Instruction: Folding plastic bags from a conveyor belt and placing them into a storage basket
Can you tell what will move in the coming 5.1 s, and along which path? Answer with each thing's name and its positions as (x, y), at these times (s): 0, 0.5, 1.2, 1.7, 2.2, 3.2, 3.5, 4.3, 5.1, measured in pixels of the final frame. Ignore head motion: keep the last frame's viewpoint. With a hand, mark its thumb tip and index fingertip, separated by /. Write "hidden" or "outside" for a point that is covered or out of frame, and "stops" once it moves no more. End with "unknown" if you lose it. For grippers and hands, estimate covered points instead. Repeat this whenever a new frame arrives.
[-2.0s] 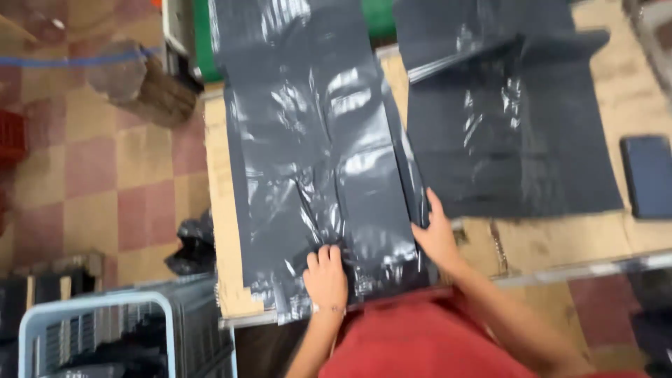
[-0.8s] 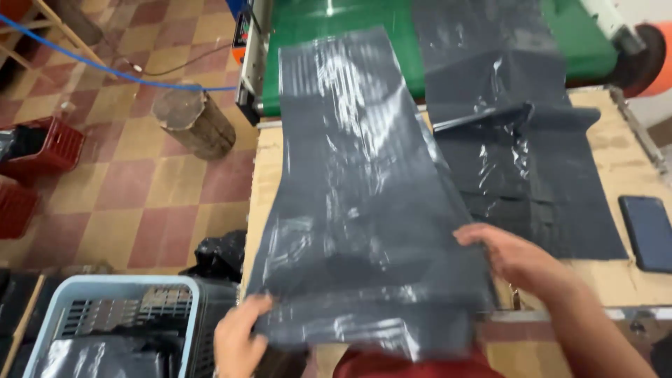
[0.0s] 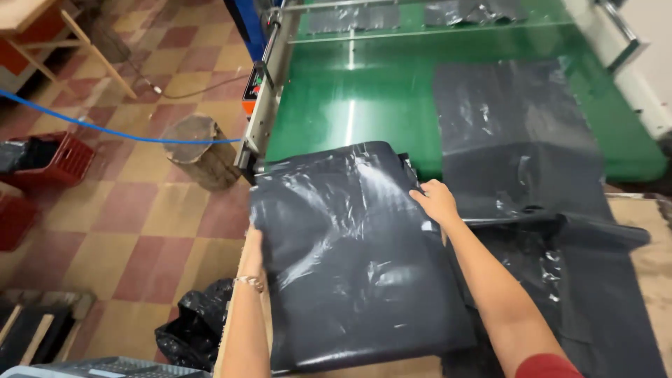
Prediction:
black plastic bag stack: (355, 257) (363, 260) (364, 303) (354, 304) (353, 334) (333, 353) stops
black plastic bag stack: (536, 210) (536, 210) (536, 210) (536, 210) (536, 210) (517, 227) (519, 238) (539, 254) (618, 326)
left hand: (281, 236)/(276, 235) (327, 238)/(325, 241) (283, 270)/(270, 264) (343, 301)/(324, 267) outside (513, 335)/(523, 310) (554, 336)/(555, 333) outside outside
right hand: (411, 194)/(420, 198) (396, 179)/(406, 176) (461, 316)/(439, 308) (367, 280)/(374, 248) outside (611, 291)/(634, 296) (614, 282)/(645, 291) (671, 360)/outside outside

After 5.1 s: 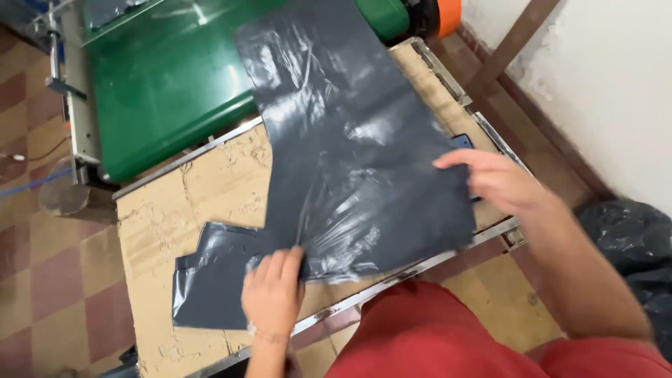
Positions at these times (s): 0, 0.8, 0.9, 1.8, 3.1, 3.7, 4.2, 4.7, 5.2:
black plastic bag stack: (220, 278) (220, 278) (220, 278) (220, 278) (220, 278) (220, 278) (220, 278) (241, 275) (254, 269)
black plastic bag stack: (352, 142) (341, 163) (349, 160) (354, 162) (361, 189) (407, 211) (421, 211) (395, 209) (381, 216)
left hand: (294, 271)/(299, 251) (228, 165)/(258, 160) (260, 174)/(271, 173) (330, 148)/(336, 153) (337, 254)/(329, 240) (351, 174)/(365, 202) (382, 189)/(368, 181) (180, 278)/(170, 271) (190, 272)/(186, 272)
right hand: (468, 183)/(440, 167) (383, 86)/(398, 85) (375, 88)/(383, 86) (363, 87)/(379, 80) (368, 225)/(356, 201) (432, 243)/(430, 240) (467, 214)/(472, 196) (401, 190)/(409, 189) (380, 209)/(385, 203)

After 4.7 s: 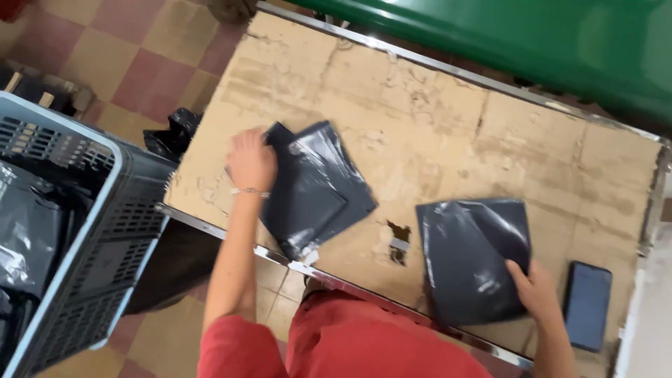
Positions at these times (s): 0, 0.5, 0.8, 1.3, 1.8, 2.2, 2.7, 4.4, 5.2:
black plastic bag stack: (313, 189) (313, 189) (304, 155) (317, 190) (318, 185) (322, 196) outside hidden hidden
black plastic bag stack: (476, 260) (464, 264) (360, 202) (323, 183) (315, 181) (320, 195) outside hidden hidden
left hand: (274, 150)/(271, 135) (279, 147)/(275, 143) (292, 141)/(296, 134) (253, 115)/(266, 124) (296, 151)/(285, 133) (301, 155)/(300, 143) outside (309, 251)/(309, 248) (362, 49)/(365, 60)
right hand: (510, 262)/(513, 266) (494, 272)/(498, 269) (397, 201)/(396, 194) (354, 170)/(351, 169) (275, 258)/(266, 233) (336, 208)/(357, 173) (48, 272)/(54, 252) (349, 227)/(344, 231) (535, 130)/(522, 130)

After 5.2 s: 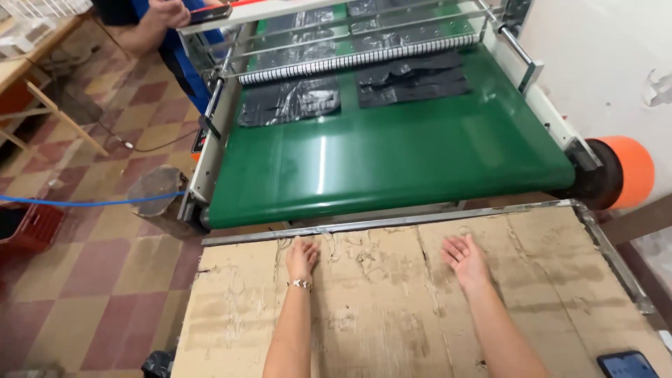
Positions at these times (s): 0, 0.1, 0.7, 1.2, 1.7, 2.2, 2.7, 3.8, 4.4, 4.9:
black plastic bag stack: (294, 68) (294, 68) (283, 158) (263, 300) (259, 340) outside outside (306, 304) (300, 353) (295, 369)
black plastic bag stack: (407, 53) (407, 53) (436, 139) (464, 251) stops
left hand: (298, 235)/(304, 240) (295, 227)/(304, 232) (285, 234)/(285, 247) outside outside outside unknown
right hand: (468, 234)/(459, 237) (464, 225)/(454, 228) (456, 223)/(453, 234) (357, 370)/outside outside outside outside (343, 227)/(357, 214) (373, 367)/(365, 360) outside

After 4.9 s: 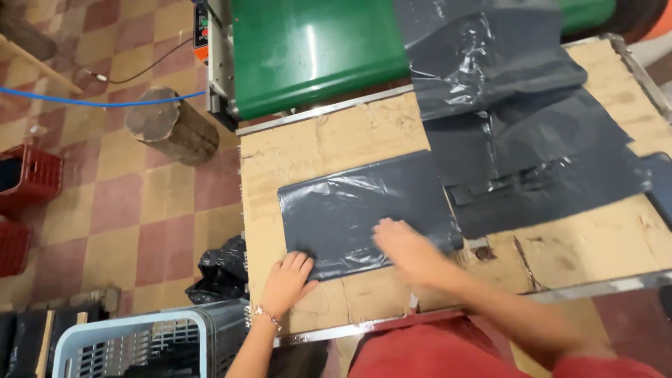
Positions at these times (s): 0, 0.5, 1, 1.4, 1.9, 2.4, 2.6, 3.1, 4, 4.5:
black plastic bag stack: (365, 215) (379, 261) (334, 264) (328, 259) stops
black plastic bag stack: (509, 105) (509, 105) (509, 105) (505, 90) (495, 95) (506, 90) (518, 85) (511, 137) (560, 135) (542, 189)
left hand: (319, 281)/(309, 265) (331, 259)/(341, 271) (310, 251)/(286, 235) (543, 178)/(547, 141) (526, 201)/(535, 183) (556, 234)/(529, 186) (517, 213)/(503, 181) (559, 236)/(530, 209) (473, 290)/(479, 271) (471, 151)/(470, 143)
right hand: (393, 264)/(377, 239) (402, 301)/(403, 293) (522, 192)/(520, 192) (589, 117)/(606, 120) (584, 137)/(608, 129) (585, 135)/(592, 120) (626, 125)/(620, 104) (622, 228)/(637, 204) outside outside

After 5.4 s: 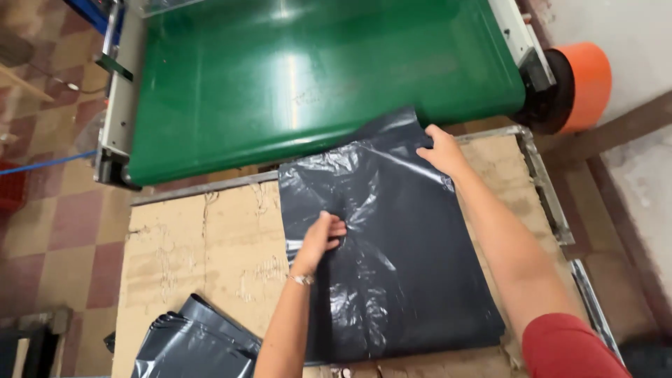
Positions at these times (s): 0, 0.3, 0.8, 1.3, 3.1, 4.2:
black plastic bag stack: (197, 344) (197, 344) (197, 344) (197, 344) (197, 344) (204, 363)
black plastic bag stack: (388, 247) (392, 285) (398, 315) (395, 311) (438, 368) (202, 359)
left hand: (324, 213)/(339, 221) (275, 219)/(318, 229) (318, 290)/(299, 260) (322, 356)/(323, 349) outside (120, 334)/(147, 329)
right hand: (417, 153)/(423, 136) (463, 254)/(469, 243) (491, 343)/(479, 339) (478, 360)/(484, 356) (471, 356)/(471, 333) (248, 360)/(258, 347)

